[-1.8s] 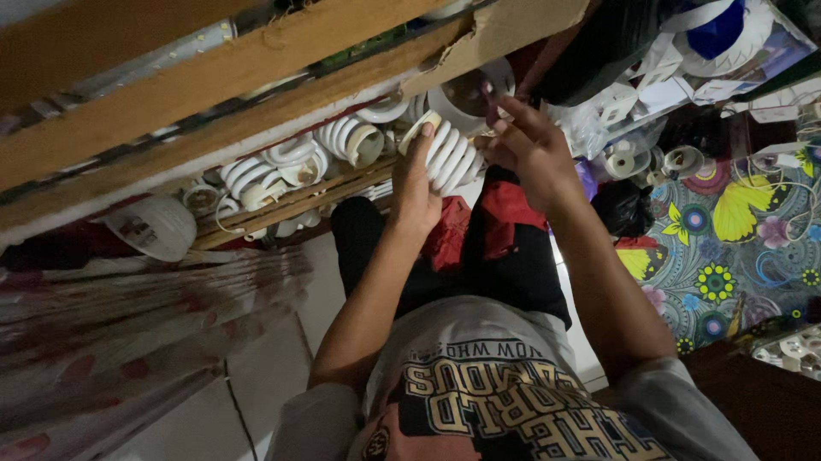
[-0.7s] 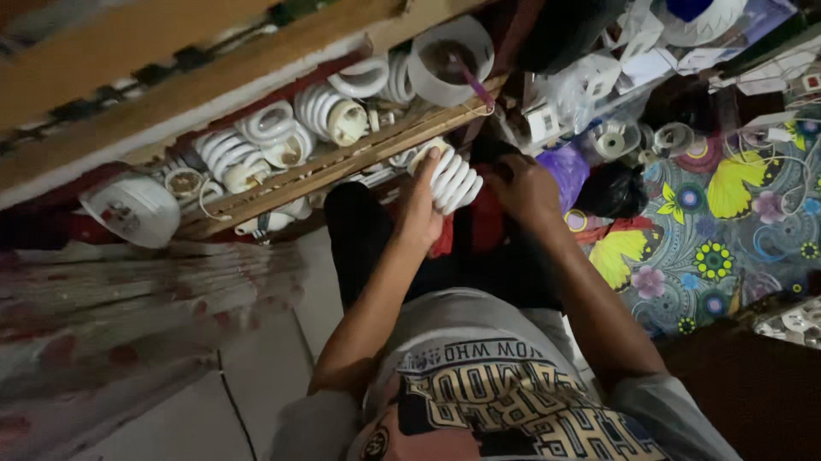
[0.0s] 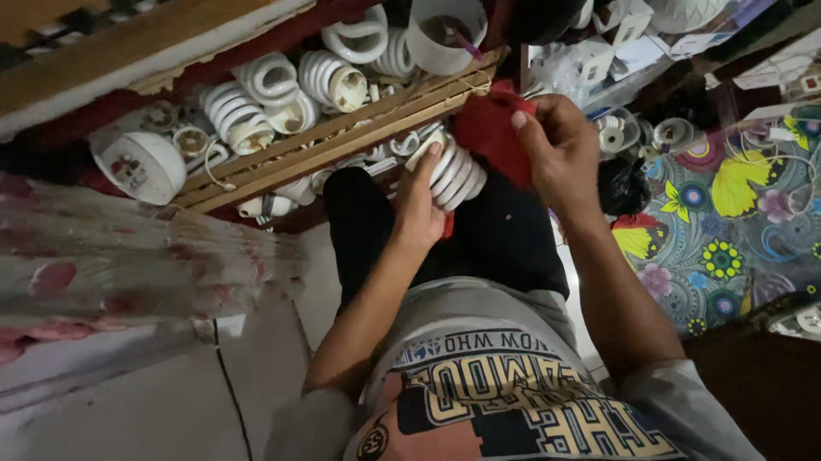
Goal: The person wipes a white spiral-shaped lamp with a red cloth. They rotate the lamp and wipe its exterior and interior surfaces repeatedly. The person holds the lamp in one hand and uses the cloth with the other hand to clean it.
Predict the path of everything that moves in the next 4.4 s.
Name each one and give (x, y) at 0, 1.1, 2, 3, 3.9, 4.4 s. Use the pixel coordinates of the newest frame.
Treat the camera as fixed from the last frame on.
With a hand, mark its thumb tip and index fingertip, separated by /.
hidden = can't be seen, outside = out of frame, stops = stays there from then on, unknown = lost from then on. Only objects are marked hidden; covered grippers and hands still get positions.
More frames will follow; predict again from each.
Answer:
white spiral lamp: (448, 170) (401, 145) (375, 160) (389, 154) (391, 158) (379, 149)
red cloth: (491, 134) (432, 165) (413, 184) (422, 185) (432, 185) (401, 163)
left hand: (440, 136)/(438, 146) (407, 143)/(387, 118) (382, 160)/(353, 129) (387, 133)/(364, 129) (405, 158)/(372, 133) (399, 140)/(370, 130)
right hand: (515, 118)/(519, 113) (428, 110)/(407, 99) (373, 104)/(374, 130) (418, 121)/(397, 116) (403, 116)/(384, 116) (412, 150)/(397, 123)

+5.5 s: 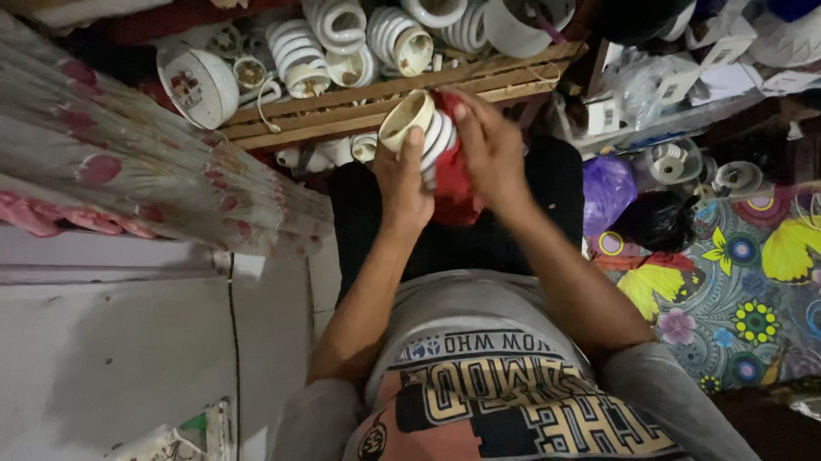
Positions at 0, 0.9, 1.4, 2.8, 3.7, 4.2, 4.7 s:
white spiral lamp: (418, 132) (413, 125) (427, 135) (407, 131) (426, 136) (447, 151) (437, 136)
red cloth: (455, 166) (460, 132) (457, 164) (456, 140) (468, 148) (490, 141) (473, 140)
left hand: (424, 117)/(404, 104) (412, 122)/(413, 107) (433, 140)/(426, 115) (405, 113)/(392, 115) (433, 133)/(427, 122) (446, 148)/(446, 125) (442, 115)/(433, 116)
right hand: (459, 106)/(443, 88) (432, 171)/(422, 148) (467, 117)/(454, 88) (449, 172)/(445, 144) (467, 161)/(457, 134) (490, 140)/(480, 110) (454, 166)/(446, 149)

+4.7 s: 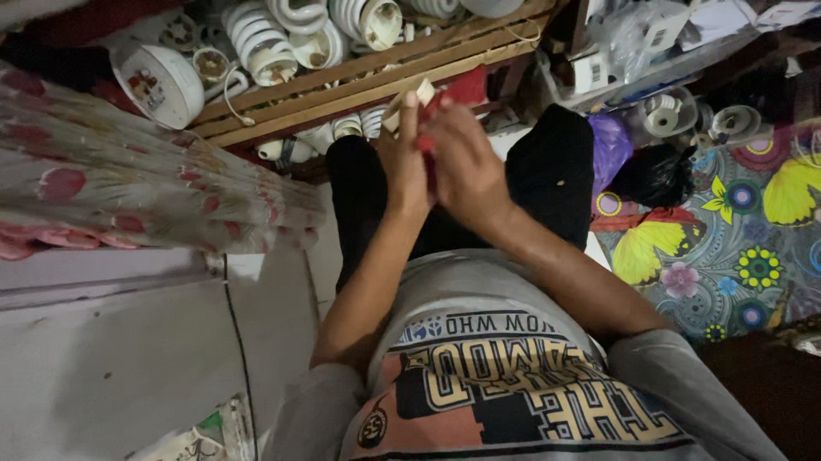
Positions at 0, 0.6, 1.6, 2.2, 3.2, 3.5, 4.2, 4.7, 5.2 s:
white spiral lamp: (413, 113) (441, 134) (435, 128) (435, 124) (456, 140) (445, 111) (451, 130) stops
red cloth: (446, 113) (471, 124) (454, 114) (458, 118) (481, 132) (469, 121) (469, 129) (481, 144) (484, 144)
left hand: (415, 89)/(407, 92) (426, 110)/(428, 95) (439, 86)/(442, 108) (439, 115)/(440, 108) (442, 99)/(442, 126) (440, 86)/(439, 82) (443, 88)/(434, 106) (439, 86)/(453, 100) (447, 88)/(451, 95)
right hand: (430, 143)/(420, 126) (490, 95)/(467, 94) (433, 153)/(428, 148) (454, 174)/(436, 155) (501, 97)/(483, 102) (434, 181)/(432, 162) (466, 134)/(451, 125) (503, 110)/(485, 113) (511, 124)/(489, 129)

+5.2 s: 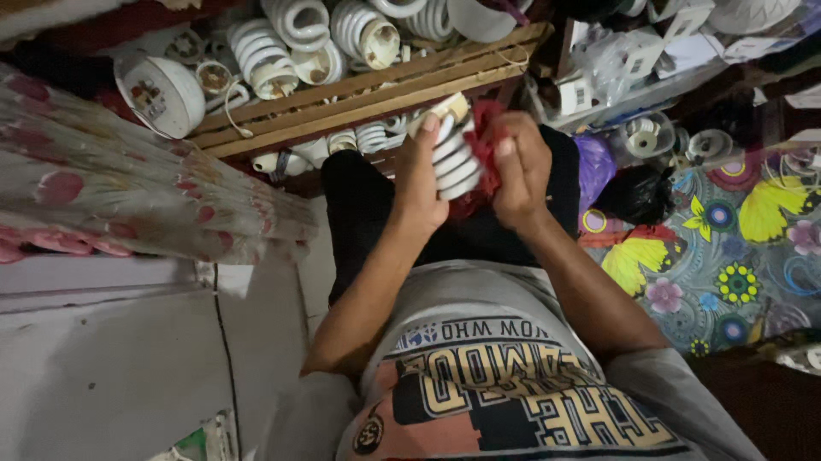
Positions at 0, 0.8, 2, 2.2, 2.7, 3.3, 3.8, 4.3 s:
white spiral lamp: (449, 147) (447, 151) (456, 160) (468, 163) (471, 160) (465, 159) (464, 157) (468, 172)
red cloth: (482, 158) (478, 153) (474, 146) (499, 146) (498, 123) (484, 116) (488, 121) (532, 123)
left hand: (447, 106)/(450, 112) (447, 112)/(457, 120) (455, 108)/(463, 131) (459, 109)/(467, 136) (459, 109)/(468, 127) (457, 123)/(442, 113) (439, 122)/(440, 118) (443, 148)/(480, 144)
right hand: (509, 139)/(487, 144) (501, 131)/(484, 135) (465, 150)/(462, 143) (502, 135)/(491, 136) (502, 120)/(497, 118) (484, 114)/(472, 111) (496, 120)/(492, 111) (559, 80)/(534, 77)

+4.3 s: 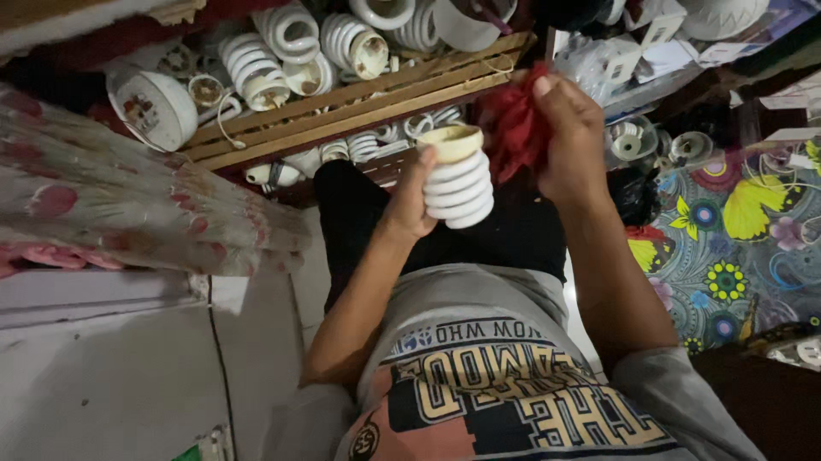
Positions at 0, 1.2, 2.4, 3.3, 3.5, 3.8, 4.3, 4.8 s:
white spiral lamp: (457, 175) (435, 166) (416, 141) (417, 137) (440, 149) (426, 141) stops
red cloth: (516, 125) (508, 141) (454, 138) (447, 166) (476, 166) (463, 160) (476, 144) (472, 162)
left hand: (431, 153)/(467, 148) (412, 139)/(416, 116) (433, 131)/(392, 107) (438, 130)/(404, 110) (474, 157)/(419, 112) (450, 143)/(407, 116) (471, 145)/(416, 114) (452, 142)/(400, 115)
right hand: (539, 84)/(516, 82) (535, 108)/(531, 91) (454, 155)/(450, 122) (447, 175)/(457, 112) (473, 118)/(449, 132) (472, 151)/(473, 118) (490, 146)/(480, 120) (489, 151)/(476, 134)

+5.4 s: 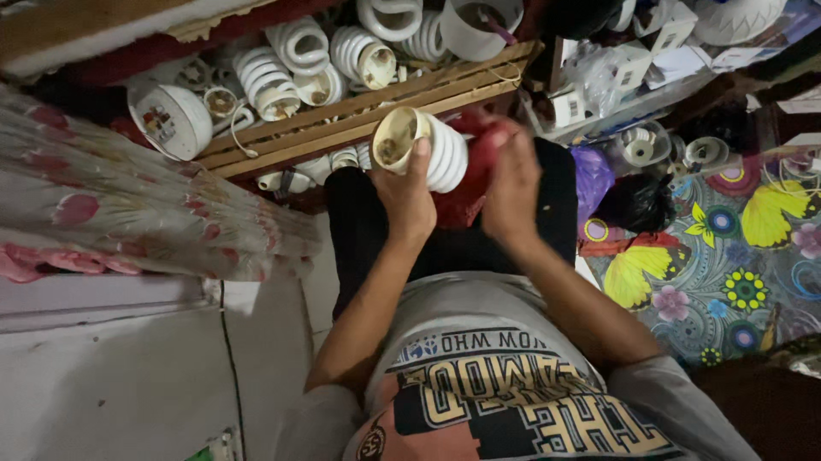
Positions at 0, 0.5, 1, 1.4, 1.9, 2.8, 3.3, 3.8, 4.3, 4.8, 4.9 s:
white spiral lamp: (421, 147) (427, 155) (420, 147) (426, 148) (423, 147) (426, 152) (427, 155) (432, 151) (427, 152) (433, 162) (445, 164)
red cloth: (472, 166) (466, 164) (459, 156) (464, 156) (458, 160) (480, 166) (465, 194) (467, 171) (459, 179) (464, 181) (479, 186)
left hand: (428, 139)/(390, 123) (435, 133)/(409, 123) (450, 144)/(407, 123) (451, 144)/(409, 122) (453, 142)/(415, 128) (424, 138)/(408, 117) (445, 156)/(415, 133) (469, 165)/(420, 128) (466, 158)/(414, 124) (453, 168)/(413, 134) (469, 170)/(432, 131)
right hand: (503, 134)/(494, 119) (481, 133)/(464, 119) (467, 155)/(460, 130) (472, 151)/(460, 135) (470, 146)/(459, 123) (519, 111)/(501, 104) (464, 127)/(447, 119) (481, 140)/(470, 117) (476, 151)/(465, 132) (477, 141)/(463, 136) (483, 128)/(468, 124)

